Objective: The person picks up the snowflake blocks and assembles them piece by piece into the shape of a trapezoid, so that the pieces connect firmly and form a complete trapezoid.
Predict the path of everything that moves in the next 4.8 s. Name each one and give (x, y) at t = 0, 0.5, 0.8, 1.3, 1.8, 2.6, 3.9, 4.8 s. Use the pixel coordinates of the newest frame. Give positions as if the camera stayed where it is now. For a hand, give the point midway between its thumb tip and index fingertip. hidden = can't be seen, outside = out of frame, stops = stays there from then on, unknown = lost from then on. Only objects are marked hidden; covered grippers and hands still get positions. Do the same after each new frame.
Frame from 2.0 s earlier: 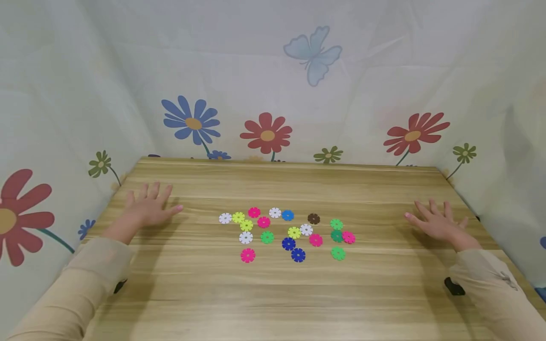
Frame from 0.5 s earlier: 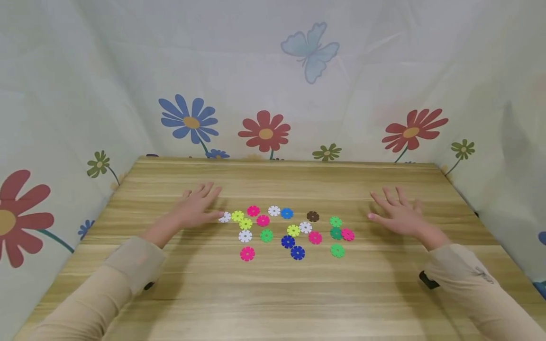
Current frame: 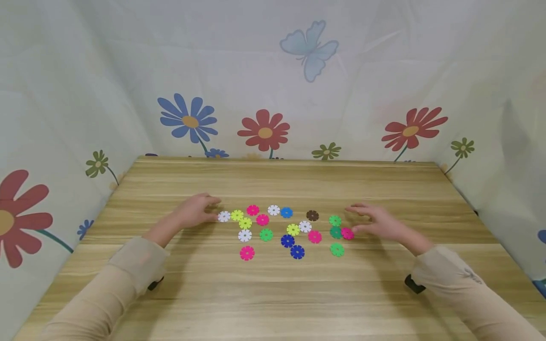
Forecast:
white snowflake block: (224, 216) (224, 216) (224, 216) (226, 216) (226, 217) (226, 216) (262, 218) (283, 221)
pink snowflake block: (347, 233) (347, 233) (347, 233) (347, 233) (349, 232) (352, 230) (317, 218) (297, 221)
left hand: (217, 207) (216, 210) (217, 211) (221, 213) (222, 214) (222, 216) (258, 217) (280, 220)
right hand: (341, 218) (339, 230) (338, 231) (337, 232) (340, 231) (341, 229) (310, 214) (290, 217)

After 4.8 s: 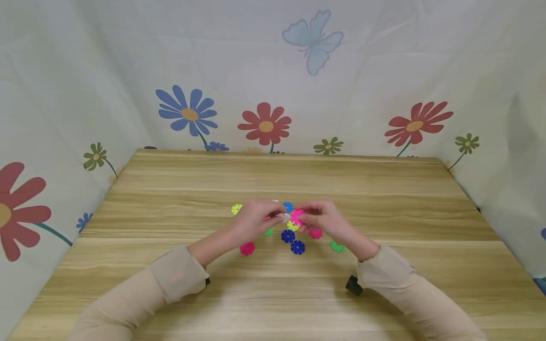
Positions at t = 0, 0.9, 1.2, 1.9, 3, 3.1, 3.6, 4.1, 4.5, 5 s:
white snowflake block: (284, 217) (284, 219) (282, 222) (280, 226) (269, 225) stops
pink snowflake block: (298, 217) (294, 220) (294, 224) (290, 227) (279, 225) stops
light green snowflake block: (337, 246) (337, 246) (337, 246) (337, 246) (337, 246) (337, 246) (337, 246) (339, 245) (339, 242) (330, 230)
left hand: (281, 216) (280, 219) (280, 221) (284, 224) (274, 225) stops
right hand: (291, 213) (289, 216) (287, 219) (285, 219) (311, 230) (315, 231) (328, 241) (330, 243) (331, 242) (323, 228)

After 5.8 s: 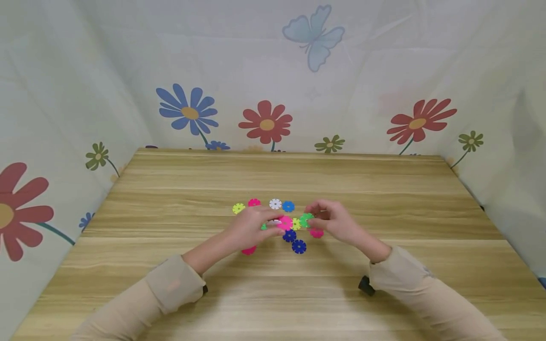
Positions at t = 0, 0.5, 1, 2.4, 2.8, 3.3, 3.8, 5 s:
white snowflake block: (276, 222) (277, 223) (275, 224) hidden hidden (255, 220) (256, 221) (263, 222)
pink snowflake block: (285, 224) (286, 224) (284, 226) (264, 221) (264, 222) (265, 223) (266, 223) (273, 224)
light green snowflake block: (306, 221) (299, 223) (294, 223) (276, 218) (276, 219) (277, 220) (279, 221) (285, 222)
dark blue snowflake block: (299, 246) (299, 246) (299, 246) (299, 246) (298, 246) (302, 246) (306, 237) (297, 222)
left hand: (280, 223) (282, 223) (281, 226) (261, 219) (261, 219) (262, 221) (264, 221) (271, 221)
right hand: (301, 217) (294, 220) (290, 223) (294, 243) (293, 245) (296, 244) (301, 233) (293, 218)

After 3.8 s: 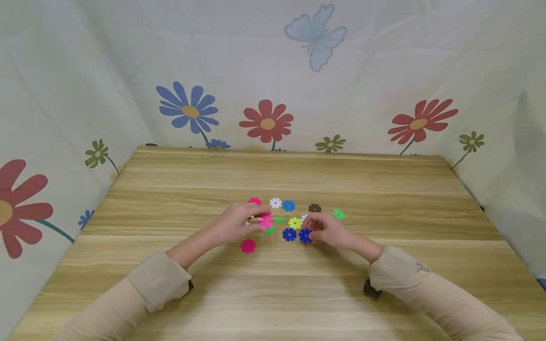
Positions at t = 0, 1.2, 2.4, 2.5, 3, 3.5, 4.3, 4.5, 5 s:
light green snowflake block: (279, 220) (285, 221) (283, 219) (282, 220) (277, 220) (271, 217) stops
dark blue snowflake block: (305, 236) (297, 221) (293, 217) (292, 219) (288, 220) (282, 217) stops
left hand: (264, 220) (271, 220) (280, 220) (281, 221) (278, 220) (270, 217) stops
right hand: (300, 232) (293, 217) (290, 212) (289, 213) (293, 210) (309, 198) (308, 206) stops

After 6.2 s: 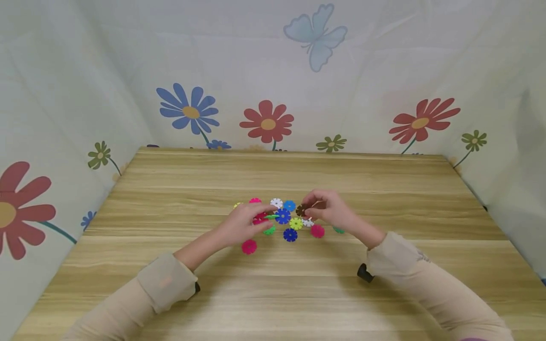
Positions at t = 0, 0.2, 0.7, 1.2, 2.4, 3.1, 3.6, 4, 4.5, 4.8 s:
white snowflake block: hidden hidden hidden hidden (254, 250) (249, 248) (245, 248) stops
pink snowflake block: (259, 219) (259, 218) (260, 219) (260, 223) (262, 243) (256, 239) (252, 240) stops
light green snowflake block: (271, 217) (271, 217) (272, 217) (270, 221) (269, 227) (264, 230) (261, 233) stops
dark blue snowflake block: (282, 216) (283, 217) (283, 217) (281, 221) (279, 222) (270, 217) stops
brown snowflake block: (301, 210) (298, 213) (295, 215) (292, 219) (285, 212) (276, 209) stops
right hand: (298, 209) (295, 212) (293, 214) (290, 218) (280, 212) (285, 214) (284, 221) (287, 222) (291, 223) (295, 225)

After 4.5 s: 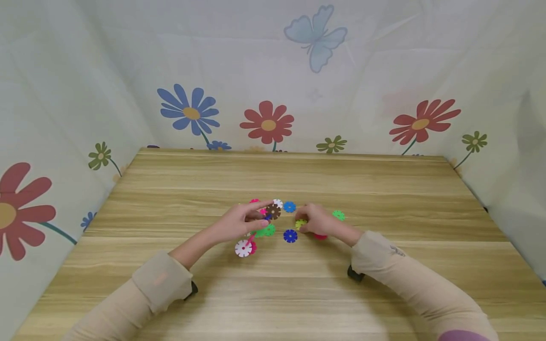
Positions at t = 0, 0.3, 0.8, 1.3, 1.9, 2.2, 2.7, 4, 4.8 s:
yellow snowflake block: (300, 224) (305, 225) (308, 227) (311, 219) (309, 212) (306, 212) (297, 216) (288, 214) (280, 219)
right hand: (292, 224) (296, 226) (301, 224) (304, 216) (303, 210) (301, 210) (293, 213) (285, 216) (301, 224)

